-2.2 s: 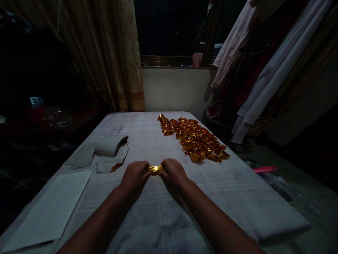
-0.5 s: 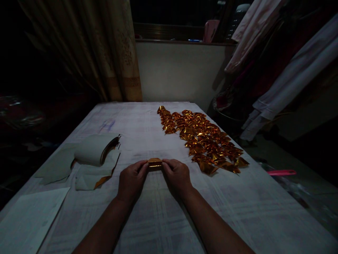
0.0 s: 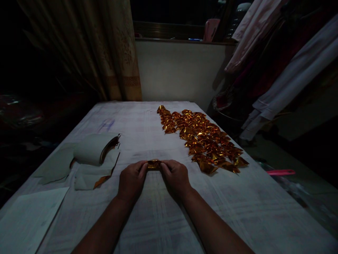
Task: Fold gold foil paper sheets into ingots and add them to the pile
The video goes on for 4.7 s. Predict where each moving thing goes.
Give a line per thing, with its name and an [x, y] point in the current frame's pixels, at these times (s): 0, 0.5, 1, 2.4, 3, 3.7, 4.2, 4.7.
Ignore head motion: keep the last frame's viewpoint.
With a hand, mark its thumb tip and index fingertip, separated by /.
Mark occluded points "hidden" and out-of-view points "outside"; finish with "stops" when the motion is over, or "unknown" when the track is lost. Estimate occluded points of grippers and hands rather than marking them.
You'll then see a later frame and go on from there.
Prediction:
folded gold foil ingot: [154, 165] [155, 166] [156, 164] [173, 135] stops
left hand: [146, 164]/[149, 163] [147, 165]/[150, 164] [148, 164]/[150, 164] [146, 162]/[148, 167] [146, 162]/[148, 167] [146, 162]/[149, 166] [146, 169]/[148, 171] [100, 156]/[90, 146]
right hand: [162, 164]/[157, 163] [162, 164]/[157, 164] [165, 163]/[164, 165] [180, 135]/[181, 136] [176, 136]/[177, 137] [162, 162]/[161, 163] stops

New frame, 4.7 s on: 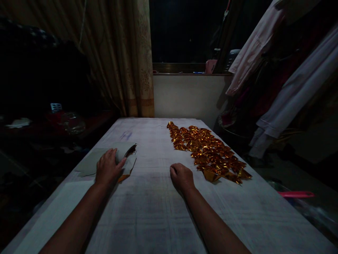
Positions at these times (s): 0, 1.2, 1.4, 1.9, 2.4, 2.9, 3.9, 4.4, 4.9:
gold foil sheet with white backing: [121, 150] [123, 150] [124, 150] [124, 150] [130, 155] [153, 164] [158, 163] [163, 171] [166, 179]
left hand: [124, 158]/[117, 150] [125, 156]/[120, 159] [122, 155]/[121, 157] [122, 154]/[121, 155] [131, 155]/[132, 153] [153, 169]/[154, 165] [150, 171]/[153, 168] [161, 180]/[161, 174] [158, 180]/[160, 180]
right hand: [173, 168]/[170, 170] [173, 167]/[170, 168] [174, 165]/[171, 165] [171, 155]/[170, 159] unknown

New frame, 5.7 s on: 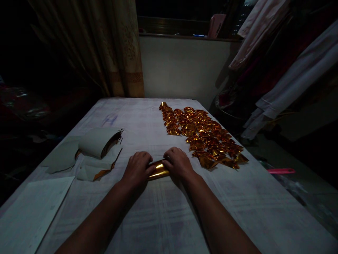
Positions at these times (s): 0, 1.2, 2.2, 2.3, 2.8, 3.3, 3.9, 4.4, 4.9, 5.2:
left hand: [152, 167]/[151, 164] [153, 160]/[151, 163] [150, 161]/[152, 160] [150, 162]/[152, 162] [152, 164]/[153, 161] [152, 164]/[153, 162] [151, 164]/[153, 162] [151, 164]/[153, 161] [158, 173]/[154, 164] [154, 175]/[153, 163]
right hand: [164, 161]/[164, 158] [166, 158]/[164, 155] [165, 159]/[163, 158] [165, 159]/[164, 159] [159, 162]/[157, 161] [157, 173]/[158, 173] [168, 175]/[172, 171] [153, 187]/[156, 165] [155, 191]/[158, 167] [155, 191]/[158, 167]

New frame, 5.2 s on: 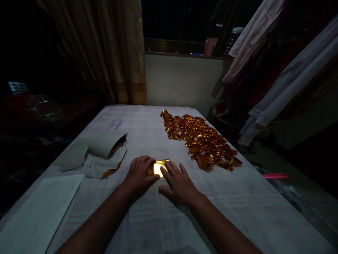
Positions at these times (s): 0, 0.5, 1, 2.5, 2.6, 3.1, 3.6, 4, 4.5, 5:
left hand: [157, 175]/[156, 164] [151, 176]/[154, 163] [151, 177]/[154, 163] [146, 176]/[152, 163] [146, 176]/[152, 163] [158, 186]/[160, 168] [165, 197]/[164, 173] [163, 191]/[160, 171] [155, 177]/[155, 165] [156, 174]/[153, 177]
right hand: [157, 189]/[160, 168] [158, 188]/[161, 168] [153, 180]/[153, 165] [167, 191]/[165, 173] [166, 183]/[163, 169] [162, 172]/[160, 161] [162, 172]/[160, 161] [163, 172]/[160, 161] [163, 180]/[161, 170] [164, 177]/[163, 173]

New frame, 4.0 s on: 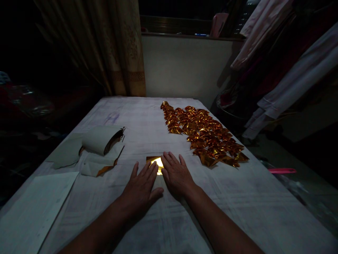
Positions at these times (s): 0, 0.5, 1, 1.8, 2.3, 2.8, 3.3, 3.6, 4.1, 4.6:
left hand: [162, 190]/[160, 168] [153, 174]/[154, 161] [154, 171]/[152, 175] [151, 165]/[147, 170] [149, 167]/[146, 171] [148, 166]/[145, 171] [147, 167]/[145, 171] [146, 167]/[144, 170] [150, 169]/[155, 170] [151, 169]/[156, 169]
right hand: [163, 169]/[160, 157] [162, 177]/[161, 167] [164, 174]/[163, 170] [168, 166]/[168, 167] [170, 165]/[169, 168] [169, 164]/[168, 167] [169, 164]/[168, 167] [170, 164]/[169, 166] [169, 165]/[165, 164] [161, 166]/[164, 164]

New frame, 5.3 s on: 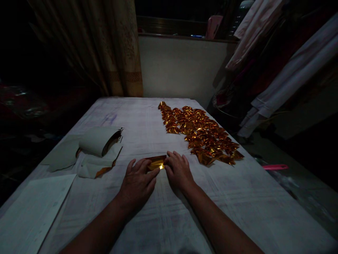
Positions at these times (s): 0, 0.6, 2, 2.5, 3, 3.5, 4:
gold foil sheet with white backing: [156, 163] [155, 163] [154, 163] [155, 162] [156, 160] [157, 167] [153, 176]
left hand: [153, 177]/[160, 170] [141, 178]/[147, 170] [145, 176]/[148, 173] [146, 167]/[143, 160] [145, 164]/[145, 163] [149, 158]/[148, 162] [163, 163]/[160, 165]
right hand: [168, 166]/[163, 165] [169, 165]/[163, 161] [164, 176]/[162, 167] [166, 164]/[163, 153] [165, 164]/[161, 158] [165, 164]/[161, 155] [166, 164]/[159, 160]

